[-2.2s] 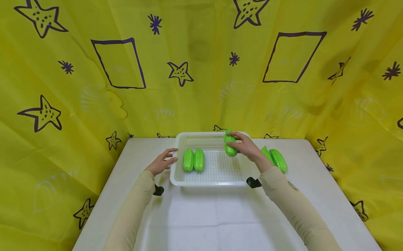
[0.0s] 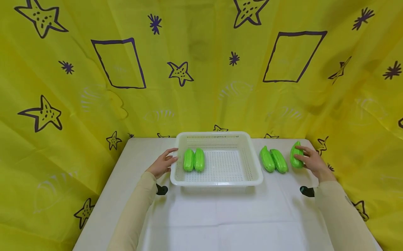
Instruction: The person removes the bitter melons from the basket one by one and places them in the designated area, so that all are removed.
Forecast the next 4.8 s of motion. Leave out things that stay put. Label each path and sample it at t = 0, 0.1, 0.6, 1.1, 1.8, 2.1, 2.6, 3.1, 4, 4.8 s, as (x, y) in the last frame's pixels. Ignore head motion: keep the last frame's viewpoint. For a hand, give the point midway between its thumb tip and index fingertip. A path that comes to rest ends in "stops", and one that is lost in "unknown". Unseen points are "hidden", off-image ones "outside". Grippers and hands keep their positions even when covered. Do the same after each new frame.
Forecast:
right hand: (298, 151) (298, 152) (295, 157) (293, 156) (293, 156) (293, 156) (295, 153) (296, 144) (268, 128) (246, 128)

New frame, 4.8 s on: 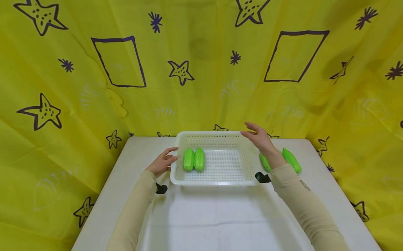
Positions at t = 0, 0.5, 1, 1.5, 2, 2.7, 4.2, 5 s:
right hand: (247, 127) (236, 130) (225, 134) (219, 139) (215, 142) unknown

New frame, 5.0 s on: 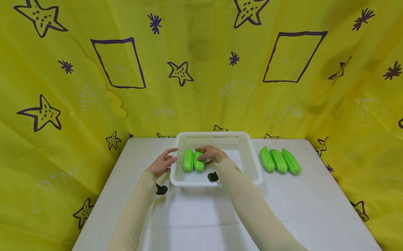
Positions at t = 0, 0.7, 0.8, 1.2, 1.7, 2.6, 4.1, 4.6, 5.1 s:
green bitter melon: (199, 160) (202, 158) (203, 157) (204, 154) (209, 149) (229, 143) (278, 168) (282, 178) (281, 183)
right hand: (199, 155) (202, 152) (202, 152) (202, 148) (207, 144) (228, 136) (283, 160) (285, 170) (282, 175)

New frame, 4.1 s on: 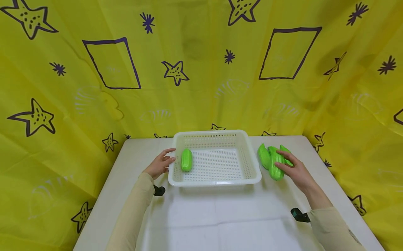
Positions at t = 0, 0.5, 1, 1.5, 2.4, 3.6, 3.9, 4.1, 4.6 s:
green bitter melon: (276, 165) (279, 176) (279, 180) stops
right hand: (280, 157) (282, 168) (280, 172) (283, 174) (282, 175) (292, 158) (287, 147) (283, 141) (270, 130)

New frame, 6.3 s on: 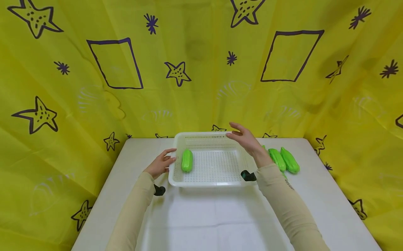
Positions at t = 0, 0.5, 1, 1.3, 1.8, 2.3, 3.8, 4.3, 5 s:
right hand: (231, 129) (222, 130) (215, 133) (211, 136) (206, 141) (201, 144) (189, 154) (187, 157) (186, 159)

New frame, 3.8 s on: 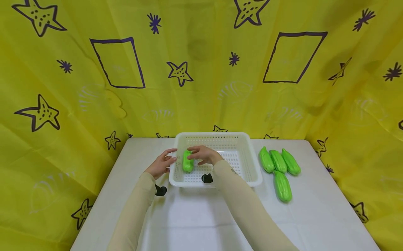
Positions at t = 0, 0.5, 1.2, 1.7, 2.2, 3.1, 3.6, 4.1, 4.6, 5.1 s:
green bitter melon: (188, 161) (188, 161) (189, 162) (195, 161) (196, 158) (197, 144) (201, 138) (214, 142) (233, 144) (258, 151)
right hand: (190, 154) (188, 157) (187, 159) (191, 159) (193, 156) (194, 141) (200, 133) (213, 136) (234, 139) (261, 145)

